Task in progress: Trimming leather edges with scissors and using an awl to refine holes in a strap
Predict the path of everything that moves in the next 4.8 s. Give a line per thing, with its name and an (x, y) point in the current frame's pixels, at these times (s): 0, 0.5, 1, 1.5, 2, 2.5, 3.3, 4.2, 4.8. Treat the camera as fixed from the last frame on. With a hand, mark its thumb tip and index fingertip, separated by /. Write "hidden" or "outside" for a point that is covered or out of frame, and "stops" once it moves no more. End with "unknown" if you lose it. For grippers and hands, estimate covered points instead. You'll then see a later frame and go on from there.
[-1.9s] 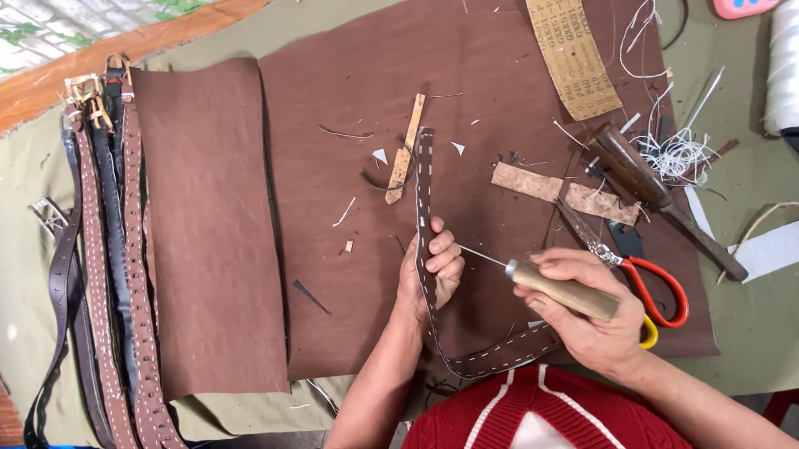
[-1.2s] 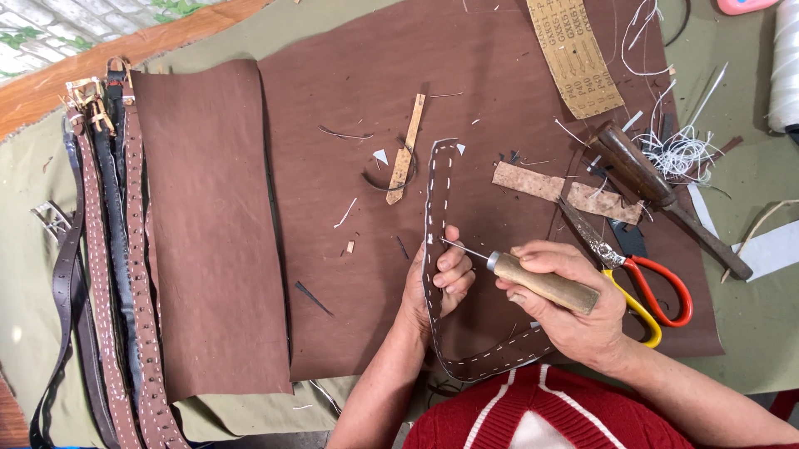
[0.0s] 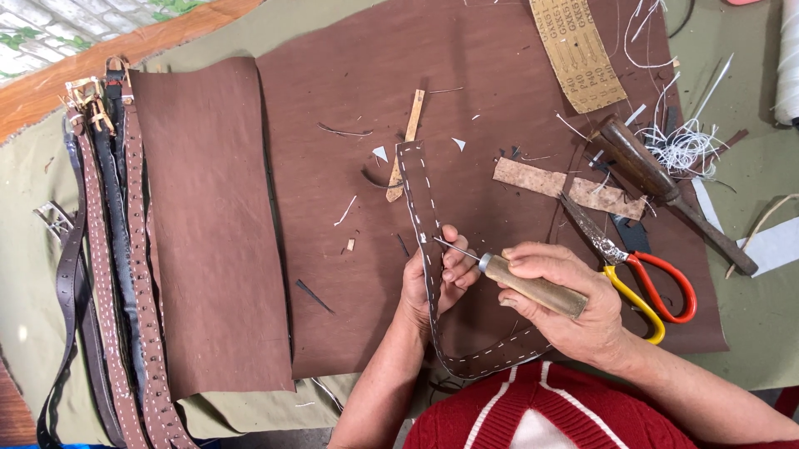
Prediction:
stitched black and brown leather strap: (432, 297) (434, 299) (436, 301) (450, 296) (473, 297) (477, 305) (447, 294) (449, 293) (466, 299)
wooden-handled awl: (521, 279) (550, 283) (534, 272) (536, 233) (541, 228) (544, 232) (555, 271) (559, 258) (545, 225)
left hand: (432, 242)/(452, 234) (434, 238)/(446, 232) (432, 238)/(446, 232) (439, 229)/(437, 218) (494, 255)/(476, 222) (502, 262)/(489, 231) (462, 259)/(451, 233) (462, 256)/(454, 236) (469, 245)/(465, 233)
right hand: (504, 292)/(515, 265) (529, 300)/(541, 268) (530, 290)/(536, 262) (540, 237)/(530, 220) (556, 218)/(537, 219) (556, 220)/(544, 224) (550, 284)/(552, 256) (550, 271)/(558, 244) (558, 216)/(540, 213)

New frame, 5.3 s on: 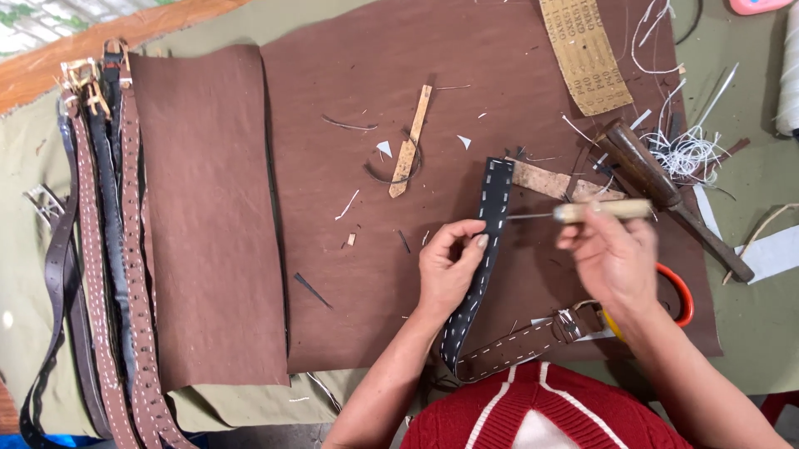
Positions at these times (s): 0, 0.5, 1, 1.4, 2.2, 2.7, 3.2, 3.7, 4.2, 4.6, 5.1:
stitched black and brown leather strap: (471, 302) (473, 276) (474, 274) (474, 275) (464, 316) (446, 335) (449, 336) (452, 340) (455, 331) (452, 331) (452, 341)
wooden-handled awl: (587, 212) (584, 236) (555, 236) (553, 236) (477, 259) (486, 238) (493, 235) (496, 244) (491, 234) (493, 242) (492, 266)
dark wooden mallet: (658, 186) (658, 186) (658, 186) (658, 186) (658, 186) (633, 176) (574, 221) (609, 181) (540, 285) (692, 175) (696, 191)
left hand: (484, 239)/(480, 226) (481, 237)/(473, 224) (482, 240)/(472, 226) (481, 241)/(472, 227) (496, 247)/(493, 224) (483, 238)/(492, 219) (483, 240)/(495, 218) (480, 250)/(498, 220) (488, 247)/(500, 220) (475, 251)/(498, 221) (493, 246)/(493, 235)
right hand: (584, 209)/(579, 199) (567, 236)/(582, 220) (539, 241)/(551, 222) (537, 239)/(549, 221) (473, 258)/(468, 235) (641, 196)/(654, 167) (599, 259)/(608, 201) (616, 219)/(620, 172) (583, 316)/(571, 279) (676, 198)/(692, 155) (491, 297)/(480, 256)

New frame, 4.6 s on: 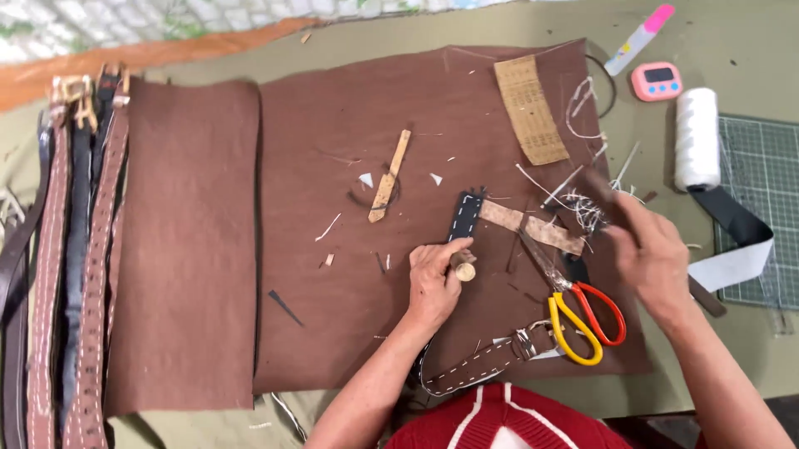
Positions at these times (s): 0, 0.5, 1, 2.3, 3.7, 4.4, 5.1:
stitched black and brown leather strap: (427, 347) (427, 357) (426, 341) (468, 290) (430, 268) (437, 268) (437, 270)
wooden-handled awl: (463, 268) (463, 287) (605, 237) (586, 268) stops
red and yellow handled scissors: (563, 287) (563, 287) (563, 287) (524, 217) (495, 273) stops
left hand: (449, 273)/(469, 245) (465, 267)/(465, 257) (455, 262)/(444, 233) (478, 243)/(471, 211) (424, 226)/(421, 198) (435, 236)/(426, 196) (433, 227)/(429, 204)
right hand: (610, 232)/(619, 197) (465, 306)/(457, 267) (612, 250)/(626, 234) (494, 247)/(498, 210) (519, 267)/(472, 289) (522, 262)/(476, 284) (518, 268)/(475, 284)

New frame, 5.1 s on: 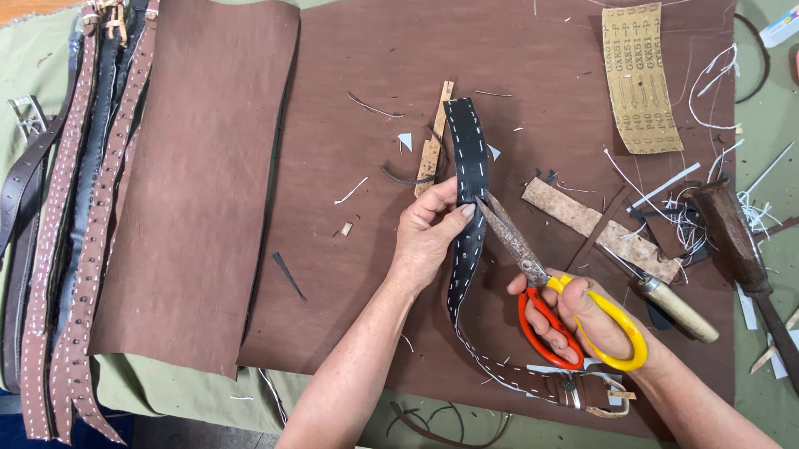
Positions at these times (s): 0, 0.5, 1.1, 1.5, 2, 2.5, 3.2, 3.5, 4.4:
stitched black and brown leather strap: (464, 264) (464, 265) (464, 267) (469, 274) (460, 275) (458, 280) (459, 278) (464, 274) (447, 274)
red and yellow handled scissors: (542, 279) (541, 280) (536, 283) (536, 295) (529, 295) (528, 299) (528, 299) (537, 293) (539, 300)
left hand: (470, 209)/(471, 179) (471, 208)/(471, 187) (467, 207)/(466, 197) (471, 213)/(473, 205) (457, 205)/(447, 184) (455, 208)/(451, 192) (458, 208)/(465, 187) (469, 216)/(473, 188) (466, 213)/(472, 202)
right hand: (577, 285)/(511, 291) (573, 285)/(512, 292) (564, 285)/(507, 297) (552, 291)/(509, 311) (534, 297)/(506, 315) (535, 297)/(505, 320) (530, 303)/(505, 315) (543, 298)/(512, 310) (555, 300)/(518, 331)

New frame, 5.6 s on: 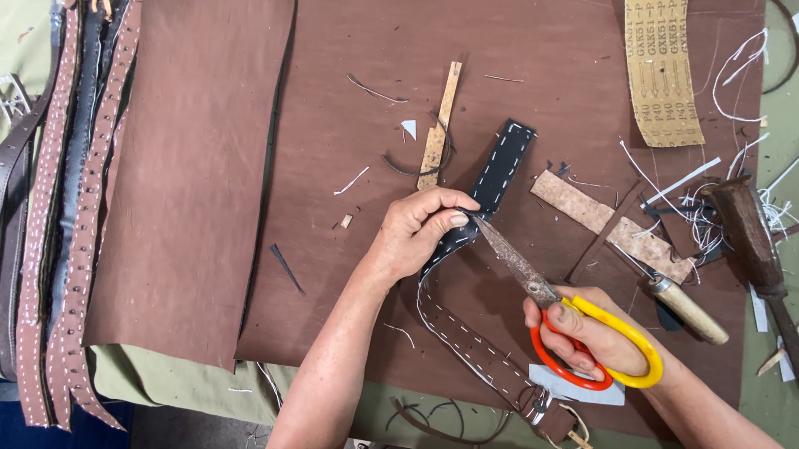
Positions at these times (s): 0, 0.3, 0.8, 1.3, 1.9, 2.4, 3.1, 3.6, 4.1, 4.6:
stitched black and brown leather strap: (428, 269) (424, 272) (434, 272) (431, 270) (424, 270) (420, 274) (444, 276) (472, 271) (473, 274) (468, 270)
red and yellow handled scissors: (548, 298) (547, 302) (548, 297) (549, 300) (543, 304) (537, 311) (541, 295) (535, 304) (538, 308) (543, 303)
left hand: (461, 213)/(474, 206) (459, 216)/(473, 213) (465, 209)/(475, 203) (461, 213)/(474, 206) (457, 217)/(469, 214) (455, 220)/(470, 220) (470, 209)/(474, 195) (476, 217)/(473, 205) (478, 217)/(475, 203) (466, 211)/(464, 196)
right hand: (551, 308)/(531, 328) (561, 305)/(524, 329) (571, 300)/(523, 322) (580, 299)/(528, 327) (563, 302)/(523, 336) (535, 323)/(523, 344) (546, 301)/(518, 315) (523, 319)/(517, 317) (519, 331)/(537, 325) (555, 314)/(516, 315)

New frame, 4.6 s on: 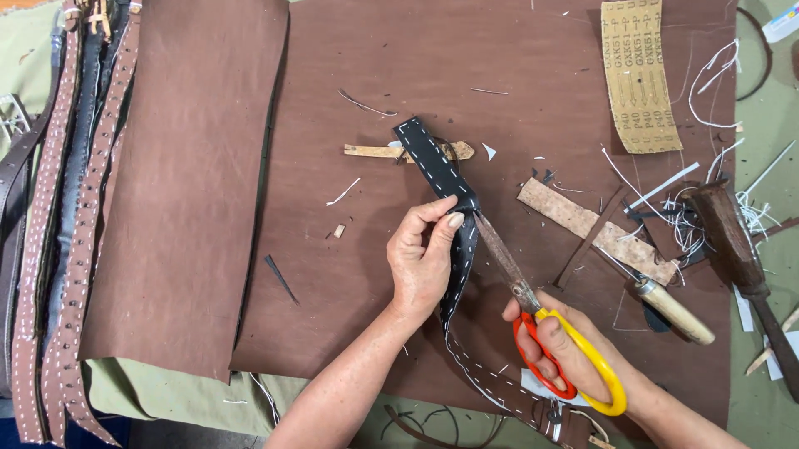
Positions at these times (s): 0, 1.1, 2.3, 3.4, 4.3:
stitched black and brown leather strap: (458, 274) (461, 276) (463, 275) (431, 283) (429, 292)
red and yellow handled scissors: (532, 306) (536, 309) (535, 309) (547, 316) (549, 324)
left hand: (455, 217)/(452, 203) (463, 224)/(462, 212) (456, 222)/(453, 210) (455, 231)/(466, 226) (457, 245)/(465, 237)
right hand: (543, 315)/(507, 319) (523, 333)/(520, 318) (558, 324)/(512, 326) (566, 317)/(525, 348) (564, 330)/(531, 358)

